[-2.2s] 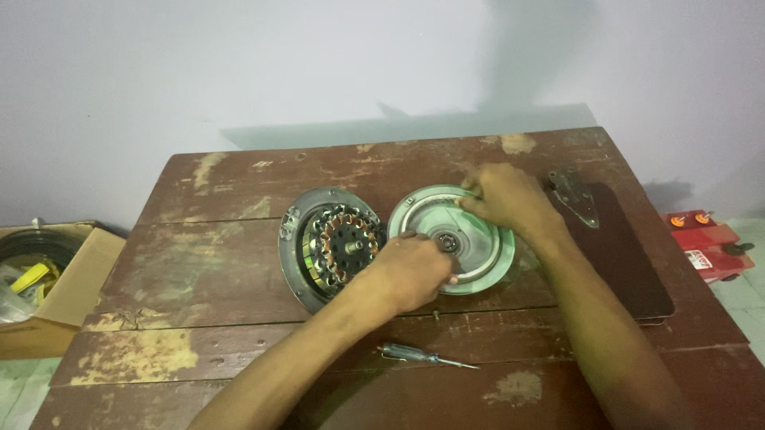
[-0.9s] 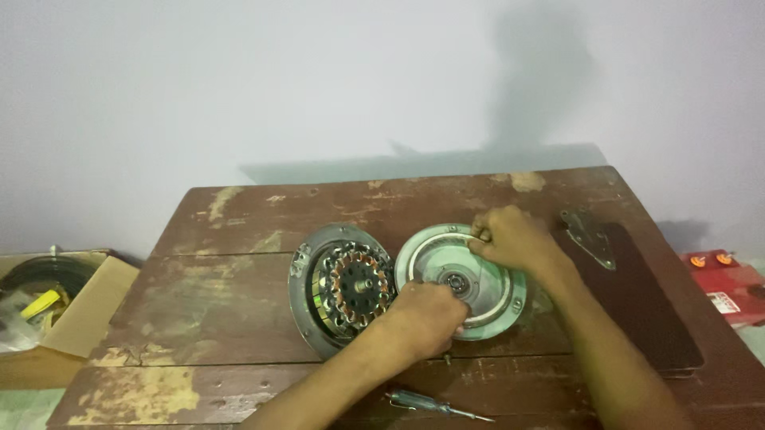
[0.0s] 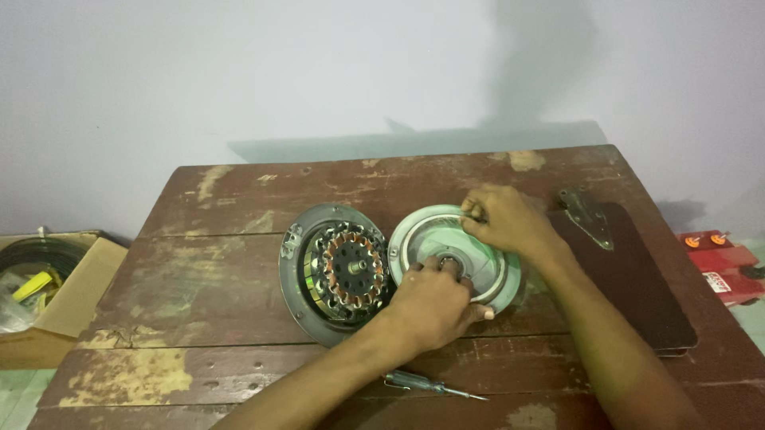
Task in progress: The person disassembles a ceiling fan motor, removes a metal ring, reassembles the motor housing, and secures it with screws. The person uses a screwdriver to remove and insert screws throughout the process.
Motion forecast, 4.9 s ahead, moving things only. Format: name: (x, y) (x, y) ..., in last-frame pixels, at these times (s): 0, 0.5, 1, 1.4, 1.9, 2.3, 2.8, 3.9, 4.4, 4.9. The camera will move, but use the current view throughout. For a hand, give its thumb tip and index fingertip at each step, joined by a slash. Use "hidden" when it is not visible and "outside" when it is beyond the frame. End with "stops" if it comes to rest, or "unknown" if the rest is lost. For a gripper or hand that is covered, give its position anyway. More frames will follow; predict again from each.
motor cover with pale interior and metal ring: (454, 263) (453, 262) (455, 262) (454, 261) (455, 263) (451, 289) stops
left hand: (489, 315)/(458, 294) (489, 313)/(455, 296) (477, 314)/(453, 296) (478, 312)/(455, 297) (479, 316)/(458, 299) (469, 355)/(451, 345) (471, 333)/(457, 321) (430, 318)/(438, 255) (437, 282)/(435, 236) (429, 288)/(435, 236)
right hand: (466, 226)/(470, 219) (465, 227)/(473, 217) (462, 230)/(469, 218) (463, 229)/(470, 218) (464, 230)/(473, 219) (458, 253)/(471, 240) (466, 256)/(478, 237) (466, 277)/(469, 243) (443, 293)/(449, 233) (457, 250)/(454, 231)

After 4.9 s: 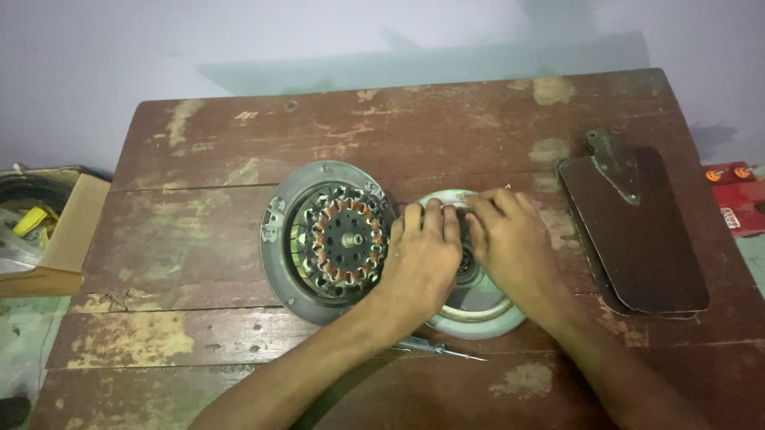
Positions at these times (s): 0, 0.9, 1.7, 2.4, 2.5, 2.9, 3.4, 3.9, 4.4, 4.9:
dark motor housing half with copper stator and shaft: (329, 241) (329, 241) (329, 241) (329, 241) (329, 241) (329, 241) (329, 241) (340, 232) (340, 232) (365, 232)
motor cover with pale interior and metal ring: (464, 264) (463, 264) (463, 264) (465, 252) (463, 249) (463, 248) (463, 250) (477, 236) (471, 239) (475, 245)
left hand: (437, 267)/(445, 207) (445, 260)/(448, 212) (445, 268)/(453, 213) (452, 275)/(459, 241) (447, 277)/(454, 239) (438, 264)/(451, 242) (408, 245)/(423, 211) (313, 198)/(313, 144) (330, 181)/(322, 153) (354, 157)/(366, 140)
right hand: (470, 222)/(468, 200) (470, 228)/(466, 201) (472, 224)/(468, 202) (493, 234)/(512, 203) (486, 229)/(505, 197) (496, 222)/(497, 196) (498, 226)/(511, 197) (513, 204)/(519, 174) (498, 205)/(503, 178) (510, 212)/(512, 166)

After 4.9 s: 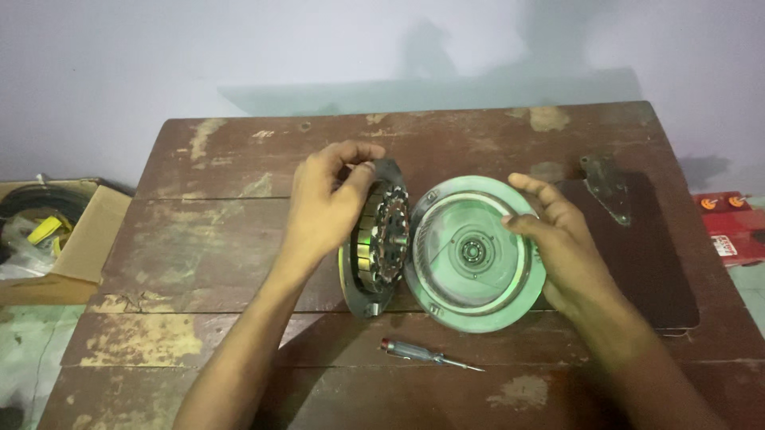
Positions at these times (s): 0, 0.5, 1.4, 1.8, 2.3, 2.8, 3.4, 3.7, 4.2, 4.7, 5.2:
dark motor housing half with copper stator and shaft: (373, 236) (385, 237) (384, 235) (389, 229) (412, 227) (465, 244) (441, 237) (420, 235) (394, 237) (398, 236) (379, 195)
motor cover with pale interior and metal ring: (476, 252) (466, 245) (466, 248) (466, 247) (462, 244) (471, 247) (458, 236) (452, 231) (444, 243) (449, 244) (426, 229)
left hand: (366, 166)/(377, 152) (372, 173)/(393, 155) (355, 175)/(370, 151) (361, 155)/(377, 154) (395, 172)/(414, 149) (462, 201)/(460, 163) (471, 263)/(466, 154) (454, 250)/(467, 152) (426, 271)/(475, 182) (419, 267)/(463, 202) (421, 207)/(439, 179)
right hand: (507, 221)/(510, 180) (504, 238)/(488, 187) (487, 263)/(502, 191) (488, 262)/(498, 191) (503, 255)/(508, 201) (477, 269)/(487, 183) (448, 263)/(478, 186) (449, 261)/(468, 185) (461, 253)/(458, 167) (451, 254)/(459, 180) (438, 220)/(447, 169)

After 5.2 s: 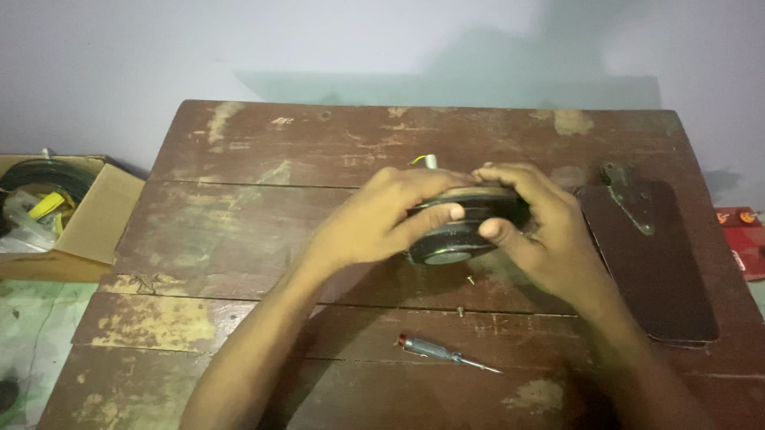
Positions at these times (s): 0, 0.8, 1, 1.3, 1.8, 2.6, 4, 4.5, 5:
dark motor housing half with copper stator and shaft: (460, 195) (461, 183) (465, 190) (468, 188) (466, 175) (441, 219) (420, 275) (427, 277) (427, 274)
motor cover with pale interior and metal ring: (460, 233) (462, 227) (465, 231) (468, 231) (467, 217) (439, 251) hidden hidden hidden
left hand: (460, 211)/(478, 184) (466, 199)/(430, 186) (470, 205)/(428, 197) (474, 204)/(431, 195) (461, 191)/(418, 182) (415, 211)/(386, 202) (448, 294)/(465, 224) (453, 273)/(462, 219) (451, 267)/(456, 218)
right hand: (473, 224)/(482, 175) (500, 198)/(506, 181) (499, 207)/(499, 186) (494, 201)/(493, 189) (468, 231)/(494, 173) (442, 275)/(468, 233) (475, 328)/(477, 295) (489, 336)/(494, 265) (494, 333)/(487, 259)

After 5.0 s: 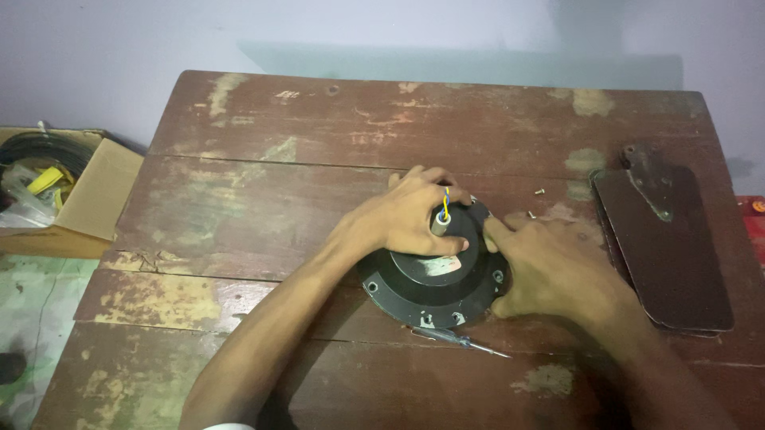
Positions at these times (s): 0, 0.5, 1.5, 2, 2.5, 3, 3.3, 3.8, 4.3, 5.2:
small metal screw: hidden hidden (540, 249) (511, 240) (491, 219) stops
left hand: (457, 253)/(464, 202) (457, 255)/(464, 203) (446, 278)/(472, 204) (453, 265)/(476, 219) (448, 268)/(476, 214) (441, 268)/(480, 205) (448, 264)/(477, 216) (448, 266)/(471, 221) (449, 272)/(468, 201) (433, 266)/(465, 213)
right hand: (501, 322)/(496, 245) (506, 293)/(507, 250) (559, 242)/(559, 243) (523, 256)/(517, 238) (500, 231)/(497, 218) (498, 224)/(490, 214) (499, 224)/(489, 214) (498, 233)/(492, 224) (500, 223)/(493, 211) (497, 226)/(490, 215)

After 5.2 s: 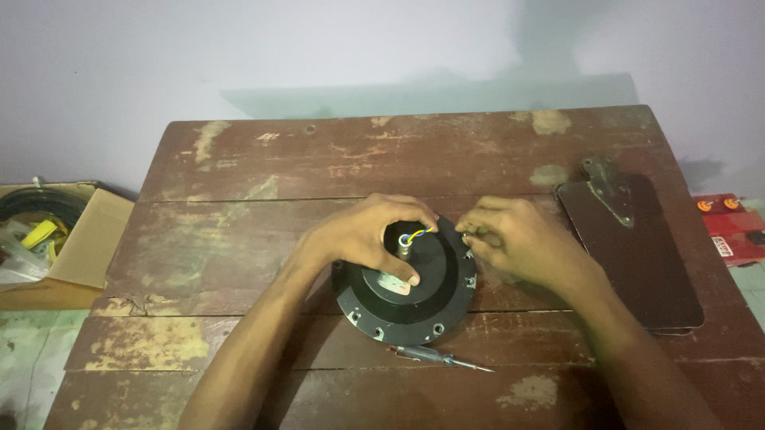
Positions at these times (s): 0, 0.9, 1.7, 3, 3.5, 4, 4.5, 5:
small metal screw: (463, 234) (455, 230) (475, 226) hidden (444, 216) (435, 215) (438, 221) (442, 226)
left hand: (410, 285)/(437, 232) (400, 205)/(392, 206) (396, 197)/(394, 194) (423, 216)/(420, 207) (424, 218)/(423, 210) (426, 219)/(423, 211) (429, 219)/(421, 216) (430, 226)/(425, 218)
right hand: (469, 243)/(463, 232) (458, 238)/(458, 230) (476, 227)/(476, 221) (504, 254)/(500, 251) (455, 224)/(444, 209) (446, 220)/(437, 208) (450, 228)/(443, 215) (450, 234)/(449, 223)

